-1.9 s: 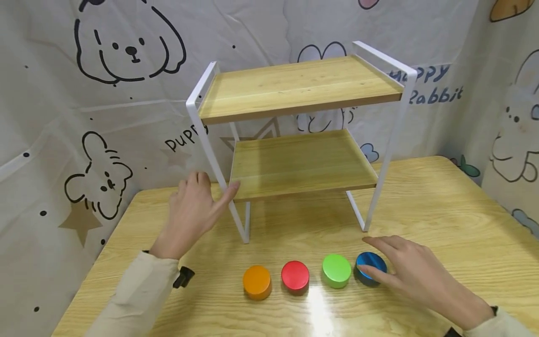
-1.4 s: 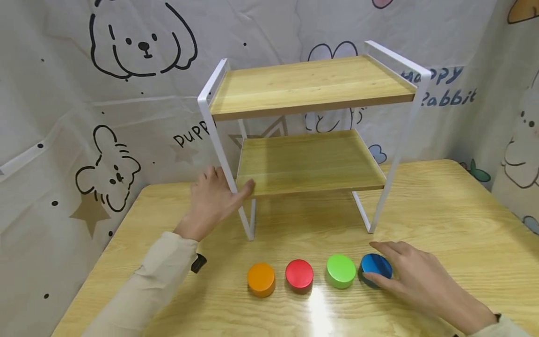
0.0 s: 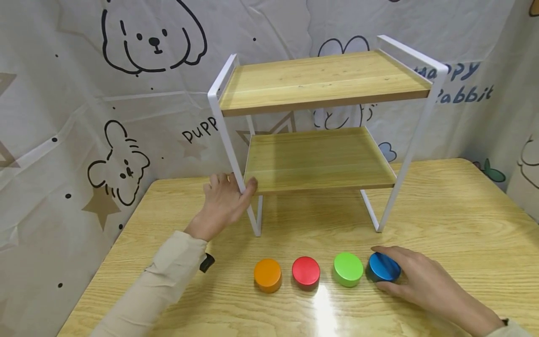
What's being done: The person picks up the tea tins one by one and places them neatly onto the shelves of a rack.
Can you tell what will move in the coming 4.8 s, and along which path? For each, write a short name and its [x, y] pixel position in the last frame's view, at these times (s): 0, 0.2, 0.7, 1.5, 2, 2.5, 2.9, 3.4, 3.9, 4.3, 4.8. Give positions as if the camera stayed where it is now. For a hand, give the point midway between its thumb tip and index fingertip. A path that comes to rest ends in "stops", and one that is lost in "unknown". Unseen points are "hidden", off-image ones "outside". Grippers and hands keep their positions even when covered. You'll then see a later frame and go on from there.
blue round tea tin: [383, 269] [383, 267] [381, 261] [368, 245] [356, 235] [345, 224] [331, 212] [312, 195] [286, 176] [270, 174] [268, 172]
right hand: [371, 264] [370, 262] [368, 254] [357, 239] [346, 231] [336, 225] [322, 211] [304, 196] [279, 179] [264, 177] [261, 174]

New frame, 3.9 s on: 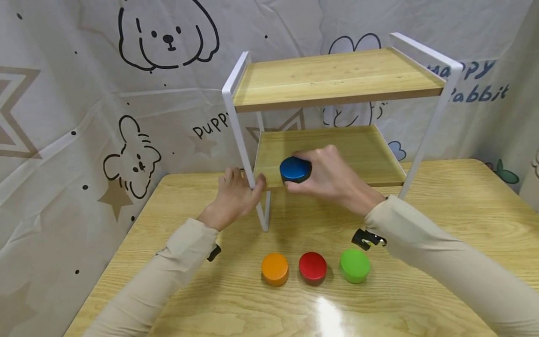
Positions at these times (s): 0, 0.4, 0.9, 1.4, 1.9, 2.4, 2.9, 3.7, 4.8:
blue round tea tin: [296, 172] [280, 170] [277, 168] stops
right hand: [288, 175] [273, 173] [270, 171] [269, 170] [269, 169] [269, 169] [270, 170] [281, 169] [348, 255]

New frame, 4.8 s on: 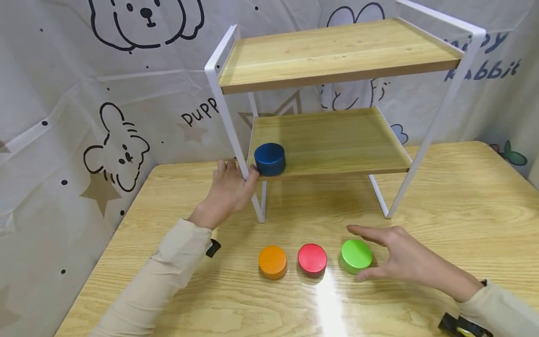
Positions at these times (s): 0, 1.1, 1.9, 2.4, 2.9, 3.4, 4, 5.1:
green round tea tin: [356, 256] [356, 257] [356, 253] [353, 243] [344, 219] [334, 203] [327, 196] [320, 176]
right hand: [348, 249] [347, 256] [346, 251] [343, 240] [338, 217] [326, 202] [320, 194] [313, 175]

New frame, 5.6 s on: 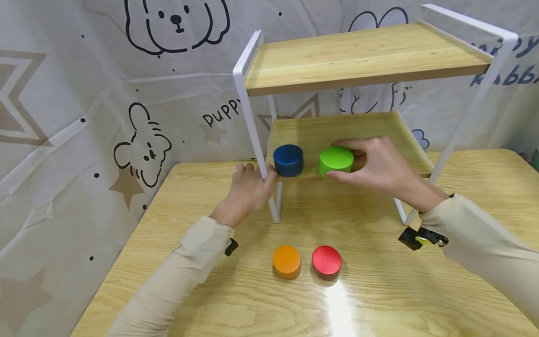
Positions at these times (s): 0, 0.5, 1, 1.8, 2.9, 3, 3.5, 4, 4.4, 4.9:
right hand: [328, 162] [327, 157] [326, 154] [355, 173] [328, 245] [328, 248] [322, 253] [322, 258] stops

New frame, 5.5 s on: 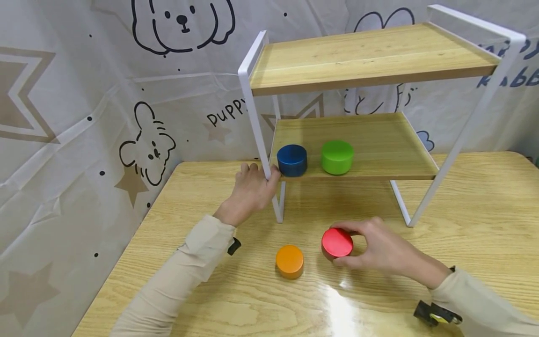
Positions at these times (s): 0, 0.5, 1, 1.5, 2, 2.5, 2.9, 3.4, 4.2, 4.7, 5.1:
red round tea tin: [337, 244] [347, 226] [357, 211] [368, 201] [375, 194] [378, 189] [383, 179] [383, 167] [381, 159] stops
right hand: [330, 244] [341, 226] [352, 211] [361, 199] [368, 193] [372, 188] [378, 177] [376, 165] [374, 156] stops

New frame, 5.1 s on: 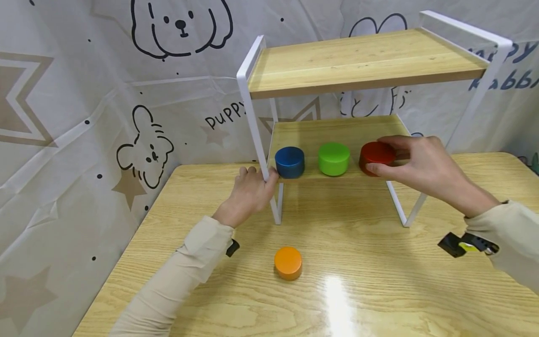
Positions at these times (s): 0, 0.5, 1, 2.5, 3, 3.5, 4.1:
right hand: [371, 155] [372, 155] [371, 155] [402, 181] [365, 214] [309, 242] [286, 258]

